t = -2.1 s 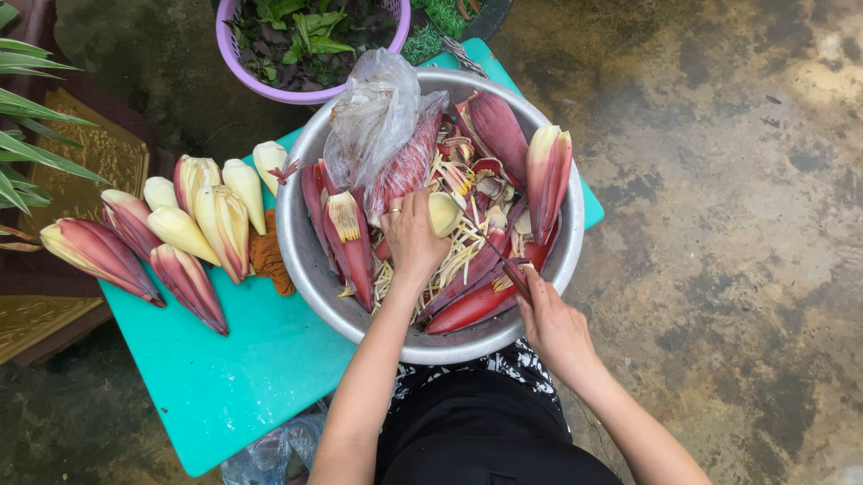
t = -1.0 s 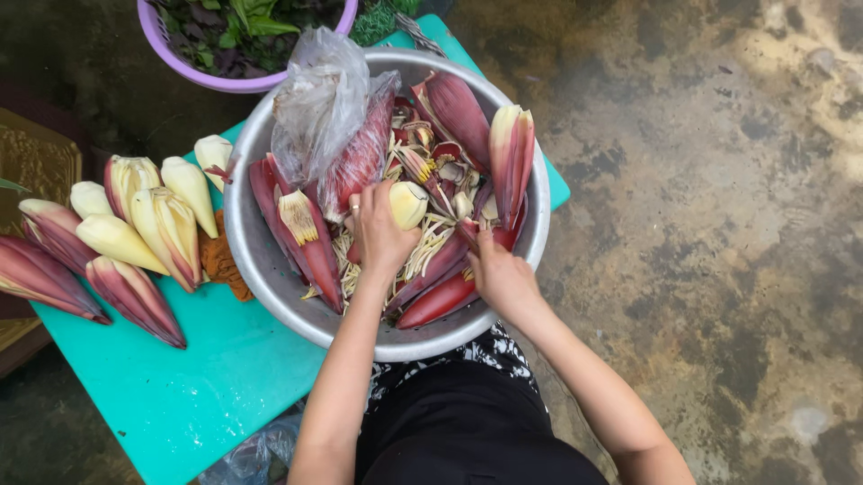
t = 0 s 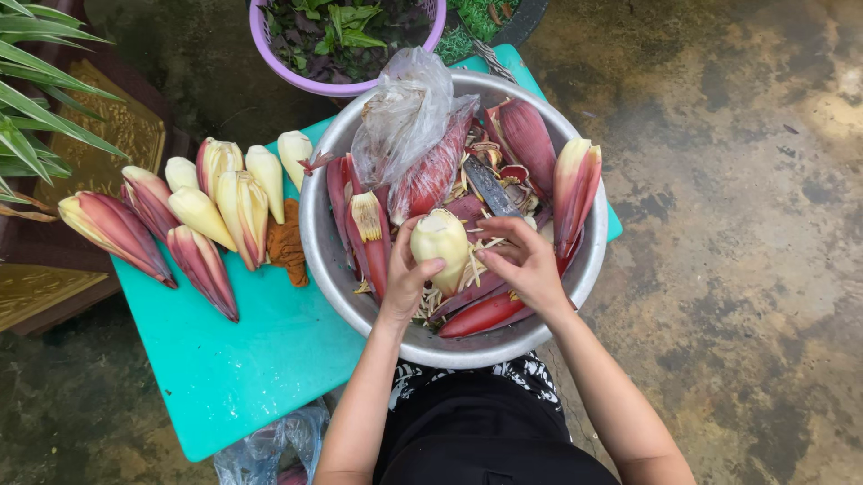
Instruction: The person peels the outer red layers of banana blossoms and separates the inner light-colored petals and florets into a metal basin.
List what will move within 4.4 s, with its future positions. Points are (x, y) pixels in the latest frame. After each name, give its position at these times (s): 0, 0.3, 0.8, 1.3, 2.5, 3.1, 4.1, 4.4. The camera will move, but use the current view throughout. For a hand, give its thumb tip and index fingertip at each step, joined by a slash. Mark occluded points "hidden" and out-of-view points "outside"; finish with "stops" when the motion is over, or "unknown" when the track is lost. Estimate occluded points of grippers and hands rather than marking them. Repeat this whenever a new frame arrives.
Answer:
pale banana blossom heart: (440, 248) (449, 256) (459, 263) (457, 262) (430, 231) (439, 212) (453, 235) (444, 239)
cream petal with red tip: hidden hidden hidden hidden (459, 218) (459, 205) (573, 177) (670, 208)
left hand: (441, 260)/(430, 217) (473, 294)/(448, 229) (483, 283)/(452, 234) (481, 277)/(447, 231) (427, 240)/(425, 200) (466, 232)/(411, 192) (485, 242)/(468, 201) (580, 196)/(549, 149)
right hand: (483, 256)/(484, 226) (471, 268)/(467, 233) (488, 266)/(476, 235) (483, 270)/(475, 234) (476, 237)/(461, 206) (479, 226)/(476, 199) (564, 187)/(574, 169) (658, 206)/(674, 192)

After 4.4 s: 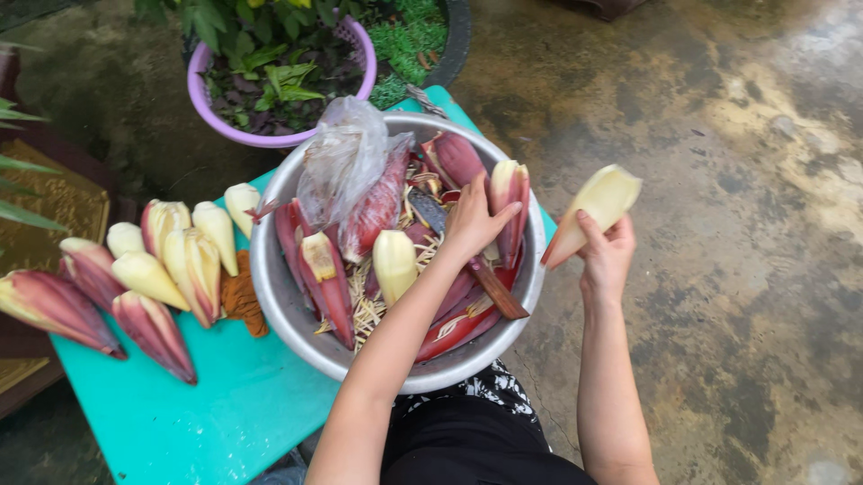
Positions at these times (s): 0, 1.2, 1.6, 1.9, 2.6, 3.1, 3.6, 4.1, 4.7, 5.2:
wooden-handled knife: (471, 256) (471, 256) (471, 256) (471, 256) (471, 256) (471, 256) (458, 252) (490, 262) (477, 268) (458, 246)
pale banana blossom heart: (394, 267) (394, 267) (394, 267) (394, 267) (394, 267) (394, 267) (394, 267) (414, 260) (427, 228) (426, 237)
stack of red-and-cream petals: (510, 209) (512, 218) (502, 201) (493, 202) (391, 208) (217, 320) (166, 340) (189, 346) stops
cream petal with red tip: (593, 212) (517, 210) hidden hidden hidden hidden hidden hidden hidden hidden
left hand: (516, 211)/(483, 171) (501, 218)/(482, 170) (508, 237)/(476, 169) (489, 219)/(466, 164) (388, 271)/(348, 218) (229, 357)/(200, 347) (236, 333)/(195, 317) (432, 278)/(396, 245) (436, 247)/(417, 208) (432, 251)/(418, 216)
right hand: (583, 211)/(594, 197) (526, 196)/(531, 205) (514, 197)/(519, 197) (499, 215)/(515, 179) (386, 225)/(404, 206) (326, 317)/(315, 302) (469, 255)/(473, 245) (499, 289)/(498, 254) (505, 316)/(509, 281) (468, 262)/(472, 249)

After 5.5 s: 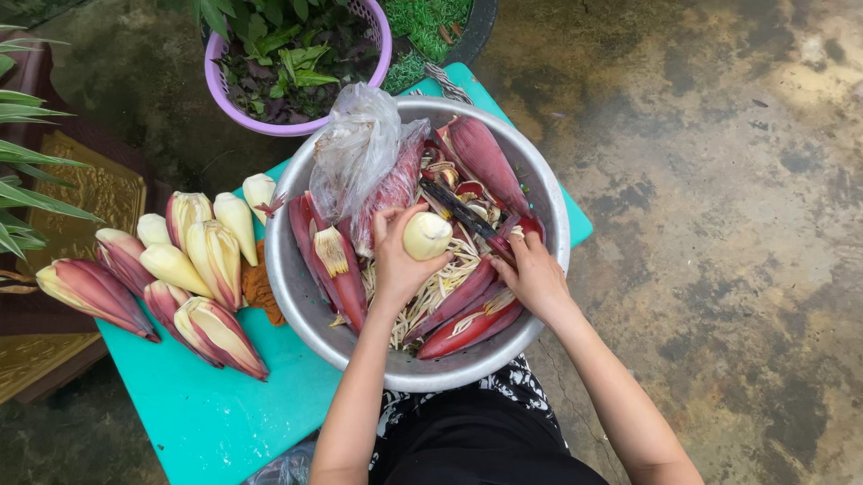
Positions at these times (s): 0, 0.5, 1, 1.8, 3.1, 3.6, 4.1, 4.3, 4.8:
wooden-handled knife: (485, 232) (451, 226) stops
pale banana blossom heart: (426, 236) (413, 255) (397, 247) (417, 263) (407, 249) (382, 255) (404, 265) (409, 259) (416, 268)
cream banana blossom petal: hidden hidden hidden hidden (446, 226) (470, 203) (499, 204) (503, 212) (503, 212)
left hand: (446, 256)/(424, 212) (446, 279)/(402, 223) (432, 264)/(377, 222) (437, 274)/(407, 235) (427, 277)/(395, 223) (404, 281)/(370, 227) (422, 282)/(407, 224) (438, 283)/(410, 223) (429, 286)/(422, 232)
right hand: (494, 262)/(510, 239) (443, 271)/(433, 231) (428, 278)/(424, 247) (442, 276)/(436, 244) (461, 236)/(445, 201) (472, 202)/(472, 168) (490, 212)/(493, 182) (472, 244)/(473, 229) (452, 266)/(446, 234)

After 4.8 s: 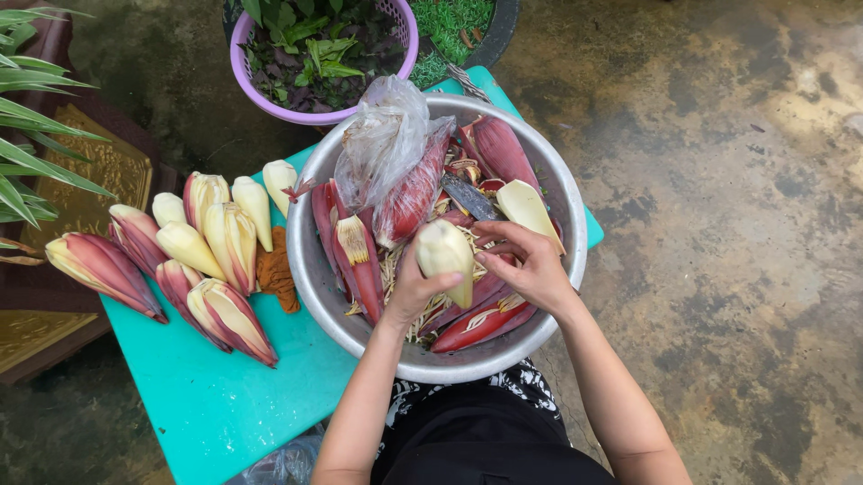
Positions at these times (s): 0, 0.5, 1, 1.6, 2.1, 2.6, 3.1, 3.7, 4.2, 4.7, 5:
pale banana blossom heart: (445, 259) (449, 264) (462, 260) (456, 267) (547, 224) (661, 251) (603, 220) (606, 239) (581, 244) (561, 259) (515, 263)
left hand: (457, 277)/(450, 223) (474, 282)/(451, 236) (477, 271)/(453, 229) (438, 234)/(426, 217) (513, 264)/(481, 212) (520, 253)/(502, 203) (508, 243)/(474, 190) (504, 261)/(477, 207) (492, 246)/(466, 205) (493, 263)/(473, 217) (475, 283)/(449, 234)
right hand: (481, 258)/(476, 226) (479, 277)/(468, 238) (480, 258)/(466, 225) (477, 253)/(464, 227) (517, 240)/(507, 206) (528, 267)/(541, 197) (494, 256)/(511, 187) (489, 261)/(507, 192) (498, 262)/(491, 194) (507, 248)/(499, 198) (524, 242)/(530, 195)

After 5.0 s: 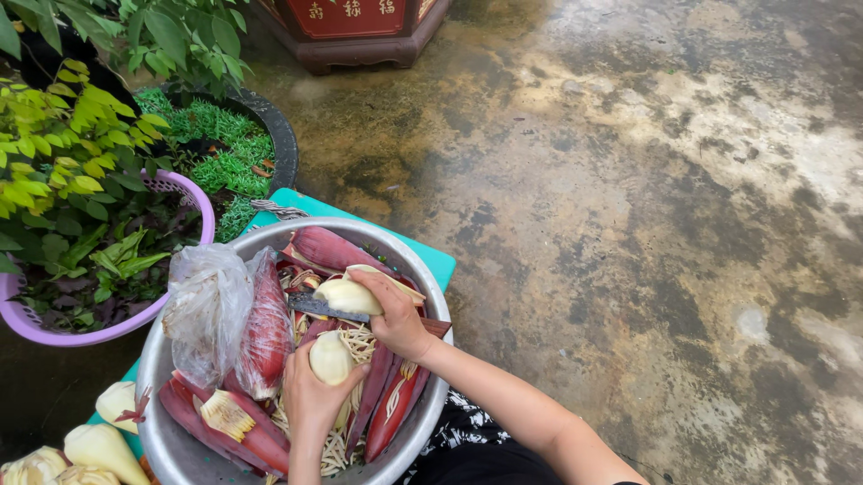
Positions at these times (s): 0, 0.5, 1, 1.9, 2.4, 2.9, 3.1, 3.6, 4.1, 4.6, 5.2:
pale banana blossom heart: (330, 358) (311, 385) (311, 385) (311, 385) (311, 385) (311, 385) (311, 385) (311, 385) (311, 385) (311, 385) outside
cream banana blossom petal: (391, 282) (391, 282) (391, 282) (391, 282) (391, 282) (391, 282) (391, 282) (349, 286) (369, 283) (352, 289) (329, 320)
cream banana blossom petal: (348, 296) (333, 311) (339, 300) (353, 300) (361, 295) (400, 275) (416, 270) (382, 287) (374, 279) (358, 282) (336, 311)
cluster of pale florets: hidden hidden hidden hidden (342, 319) (294, 318) (288, 297) stops
left hand: (366, 368)/(318, 341) (344, 325)/(310, 309) (345, 313)/(315, 291) (338, 317)/(338, 284) (328, 306)/(347, 295) (311, 317)/(286, 304) (328, 305)/(296, 283) (355, 288)/(330, 285) (349, 281)/(341, 270) (365, 311)/(360, 291) (339, 351)/(327, 349)
right hand: (379, 309)/(354, 273) (361, 322)/(338, 288) (376, 317)/(347, 281) (377, 313)/(355, 280) (393, 311)/(366, 277) (404, 289)/(395, 257) (410, 274)/(407, 248) (371, 275)/(375, 265) (360, 276)/(365, 259) (344, 255)/(341, 252) (339, 330)/(330, 296)

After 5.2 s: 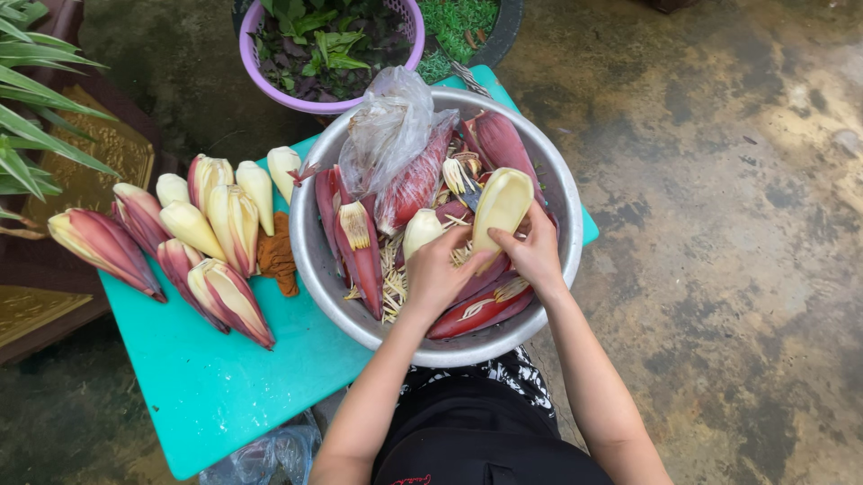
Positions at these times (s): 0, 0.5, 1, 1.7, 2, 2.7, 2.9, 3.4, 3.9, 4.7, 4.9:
pale banana blossom heart: (422, 236) (403, 240) (361, 250) (222, 310) (232, 308) (274, 300) (271, 303) (279, 298) (281, 292) (256, 307) (256, 307)
stack of red-and-cream petals: (231, 302) (231, 302) (231, 302) (231, 302) (231, 302) (250, 279) (252, 295) (256, 299) (265, 302) (240, 310) (240, 310)
cream banana blossom petal: (499, 213) (475, 227) (352, 238) hidden hidden hidden hidden hidden hidden hidden hidden
cream banana blossom petal: (502, 210) (485, 220) (388, 222) hidden hidden hidden hidden hidden hidden hidden hidden
left hand: (481, 245)/(470, 236) (422, 254)/(399, 222) (393, 271)/(358, 236) (270, 294)/(240, 277) (258, 298)/(235, 298) (262, 297)/(246, 293) (269, 307)/(257, 305) (258, 297)/(259, 309) (305, 305)/(251, 304) (266, 352)/(237, 333) (201, 463)/(182, 454)
right hand: (493, 228)/(505, 194) (482, 235)/(492, 207) (402, 262)/(404, 221) (314, 332)/(284, 288) (312, 302)/(304, 293) (268, 296)/(264, 283) (267, 299)/(268, 291) (272, 305)/(281, 263) (272, 303)/(268, 265) (265, 300)/(270, 264) (241, 337)/(230, 313)

